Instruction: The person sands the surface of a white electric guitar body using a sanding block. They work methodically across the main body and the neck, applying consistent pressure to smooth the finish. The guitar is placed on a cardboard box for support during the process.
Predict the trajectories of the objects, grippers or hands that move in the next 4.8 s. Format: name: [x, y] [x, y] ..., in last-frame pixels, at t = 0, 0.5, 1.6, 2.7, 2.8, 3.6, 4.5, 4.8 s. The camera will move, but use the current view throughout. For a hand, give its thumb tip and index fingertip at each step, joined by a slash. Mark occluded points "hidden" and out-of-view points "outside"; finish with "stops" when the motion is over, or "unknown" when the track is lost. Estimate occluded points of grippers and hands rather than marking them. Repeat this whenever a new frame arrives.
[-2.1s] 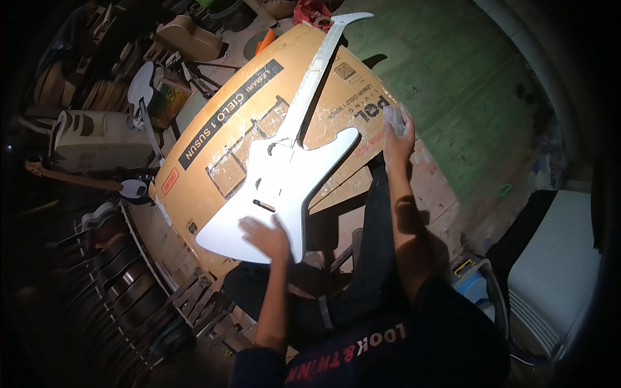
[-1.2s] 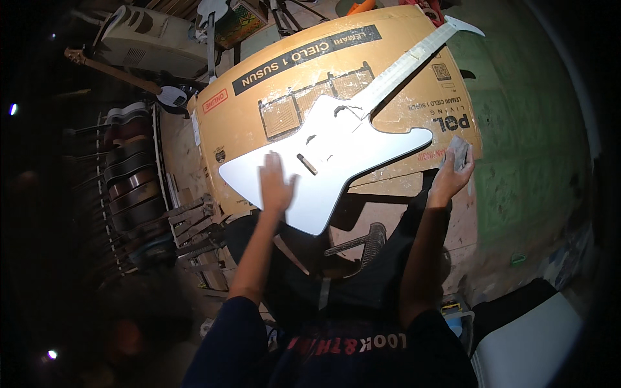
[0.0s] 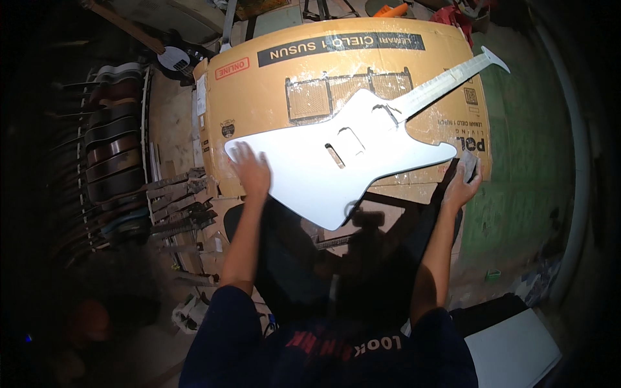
grey sanding block: [468, 164] [462, 163] [467, 168] [415, 151] [432, 150] [379, 154] [379, 141] [347, 180]
left hand: [262, 154]/[242, 142] [394, 215]/[387, 187] [446, 168]/[451, 144] [300, 150]/[274, 139] unknown
right hand: [461, 162]/[477, 160] [457, 160]/[472, 158] [461, 162]/[477, 165] [409, 163]/[409, 150] [417, 160]/[418, 149] [380, 166]/[377, 154] [378, 157]/[374, 145] [358, 184]/[352, 174]

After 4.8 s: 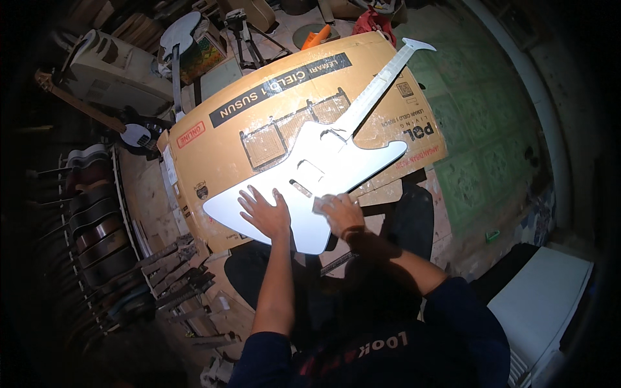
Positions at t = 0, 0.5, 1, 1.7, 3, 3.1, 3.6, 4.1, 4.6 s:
grey sanding block: [320, 205] [338, 175] [322, 165] [330, 173] [333, 171] [334, 169] [330, 158] [318, 140] [302, 158]
right hand: [331, 206]/[323, 198] [339, 180]/[334, 170] [326, 171]/[318, 160] [334, 179]/[323, 167] [338, 178]/[329, 167] [337, 175]/[329, 164] [335, 166]/[327, 153] [325, 153]/[318, 136] [310, 169]/[302, 154]

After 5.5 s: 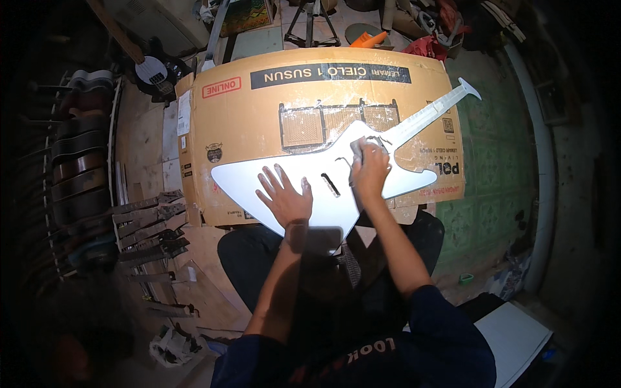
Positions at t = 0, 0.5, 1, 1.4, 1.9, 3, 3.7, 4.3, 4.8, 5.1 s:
grey sanding block: [359, 146] [358, 146] [341, 159] [358, 144] [335, 161] [430, 186] [454, 199] [448, 196] [426, 184] [417, 200]
right hand: [354, 163]/[357, 144] [358, 161]/[360, 140] [348, 167]/[350, 149] [355, 161]/[357, 142] [342, 171]/[342, 151] [425, 186]/[436, 183] [451, 197]/[458, 203] [443, 192]/[454, 195] [418, 186]/[433, 181] [407, 200]/[424, 193]

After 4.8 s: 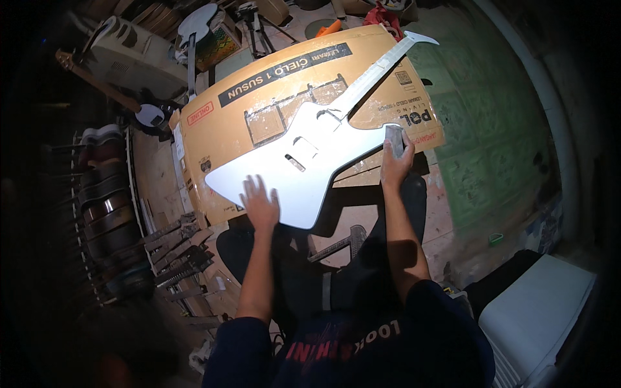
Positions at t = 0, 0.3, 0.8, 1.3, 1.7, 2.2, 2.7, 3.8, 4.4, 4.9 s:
grey sanding block: [394, 139] [388, 156] [376, 157] [314, 183] [332, 173] [315, 181] [314, 188] [292, 204] [288, 211] [302, 190]
left hand: [277, 191]/[260, 176] [335, 206]/[316, 187] [304, 196]/[290, 180] [250, 178]/[229, 173] [252, 175]/[231, 170] [249, 176]/[229, 172] stops
right hand: [385, 143]/[401, 134] [377, 159]/[393, 148] [370, 162]/[381, 147] [328, 183]/[323, 173] [334, 178]/[332, 173] [318, 187]/[314, 181] [316, 194]/[312, 189] [304, 199]/[299, 194] [298, 206]/[293, 203] [313, 187]/[308, 183]

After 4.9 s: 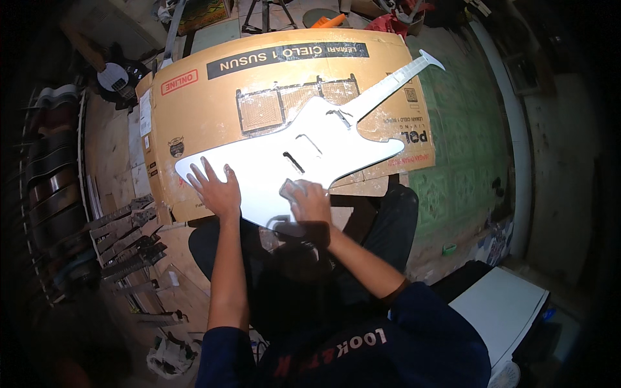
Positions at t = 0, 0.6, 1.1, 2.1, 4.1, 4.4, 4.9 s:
grey sanding block: [290, 190] [269, 232] [279, 218] [354, 141] [311, 124] [231, 177] [228, 174]
white electric guitar: [309, 146] [309, 146] [309, 146] [307, 146] [295, 150] stops
left hand: [227, 168]/[202, 159] [227, 168]/[203, 159] [230, 167]/[206, 158] [198, 162]/[187, 153] [189, 163]/[188, 158] [190, 162]/[188, 157] [189, 157]/[188, 158]
right hand: [303, 189]/[298, 183] [282, 227]/[273, 219] [298, 215]/[289, 204] [344, 152]/[349, 143] [301, 137]/[304, 125] [243, 186]/[236, 176] [239, 182]/[228, 169]

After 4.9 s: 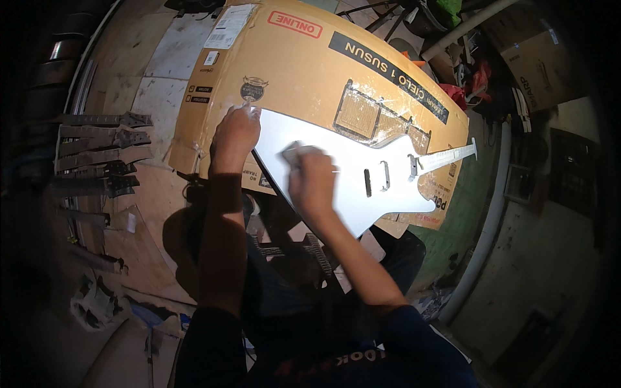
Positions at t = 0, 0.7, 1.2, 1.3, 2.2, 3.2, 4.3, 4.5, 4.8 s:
grey sanding block: [293, 154] [409, 151] [400, 150] [406, 156] [283, 165] [286, 143] [265, 141] [272, 109] [335, 145]
left hand: [257, 109]/[246, 108] [254, 111]/[241, 106] [252, 110]/[241, 105] [252, 109]/[243, 107] [253, 100]/[246, 111] [235, 89]/[233, 100] [228, 76]/[219, 96] [238, 77]/[222, 87] [263, 98]/[247, 103]
right hand: [299, 169]/[299, 150] [409, 155]/[417, 150] [398, 157]/[403, 151] [399, 159]/[407, 154] [293, 184]/[289, 163] [290, 160]/[288, 135] [275, 156]/[266, 134] [275, 124]/[277, 100] [333, 159]/[341, 140]

